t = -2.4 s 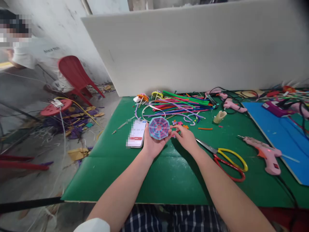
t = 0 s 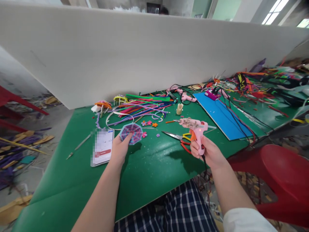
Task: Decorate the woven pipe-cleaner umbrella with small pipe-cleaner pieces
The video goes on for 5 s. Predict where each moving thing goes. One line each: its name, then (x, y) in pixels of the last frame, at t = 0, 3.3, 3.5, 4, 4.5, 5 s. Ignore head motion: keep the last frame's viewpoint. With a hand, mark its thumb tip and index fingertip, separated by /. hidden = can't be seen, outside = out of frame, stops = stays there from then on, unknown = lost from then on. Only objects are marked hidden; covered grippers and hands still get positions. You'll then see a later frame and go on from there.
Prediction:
right hand: (202, 136)/(193, 136) (193, 131)/(193, 128) (193, 130)/(194, 129) (193, 129)/(197, 132) (193, 129)/(197, 133) (196, 126)/(202, 133)

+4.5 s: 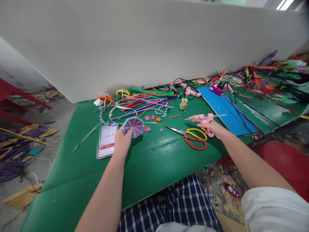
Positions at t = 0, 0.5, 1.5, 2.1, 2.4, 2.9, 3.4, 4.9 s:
purple and pink woven pipe-cleaner umbrella: (133, 127) (139, 132) (145, 141) stops
short green pipe cleaner: (154, 123) (154, 123) (131, 124) (140, 127) (142, 127) (140, 129) (141, 127) (140, 130)
left hand: (134, 127)/(133, 126) (139, 131)/(139, 129) (143, 134)/(142, 130) (135, 130)/(136, 131) (139, 131)/(141, 132) (139, 130)/(140, 130) (140, 130)/(141, 131) (139, 130)/(139, 129)
right hand: (197, 124)/(202, 128) (201, 121)/(206, 128) (143, 126)/(148, 125) (148, 126)/(145, 121) (147, 124)/(146, 125) (142, 129)/(140, 129) (146, 125)/(142, 126) (141, 128)/(143, 124)

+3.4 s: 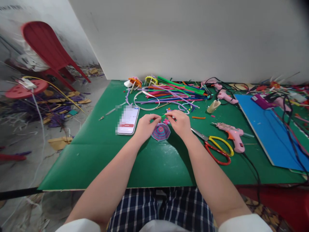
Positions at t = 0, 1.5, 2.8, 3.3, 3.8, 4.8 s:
short green pipe cleaner: (163, 117) (161, 119) (159, 128) (161, 116) (153, 111) (150, 111)
right hand: (168, 116)/(164, 116) (163, 117)/(166, 114) (165, 120)/(164, 113) (165, 123)/(159, 114) (162, 121)/(156, 114) (162, 120)/(160, 116)

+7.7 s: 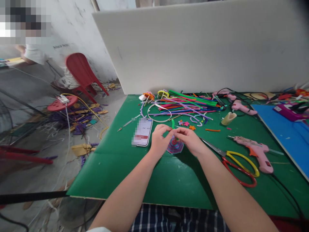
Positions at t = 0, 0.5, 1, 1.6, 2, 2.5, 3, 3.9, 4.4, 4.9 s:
short green pipe cleaner: (173, 124) (168, 126) (174, 132) (174, 133) (175, 132) (175, 132) (174, 131) (175, 128) (175, 130) (176, 131)
right hand: (174, 133)/(174, 135) (175, 133)/(174, 135) (176, 132)/(177, 133) (175, 135)/(176, 137) (177, 135)/(177, 135) (177, 133)/(176, 135) (177, 131)/(174, 131) (179, 130)/(178, 130) stops

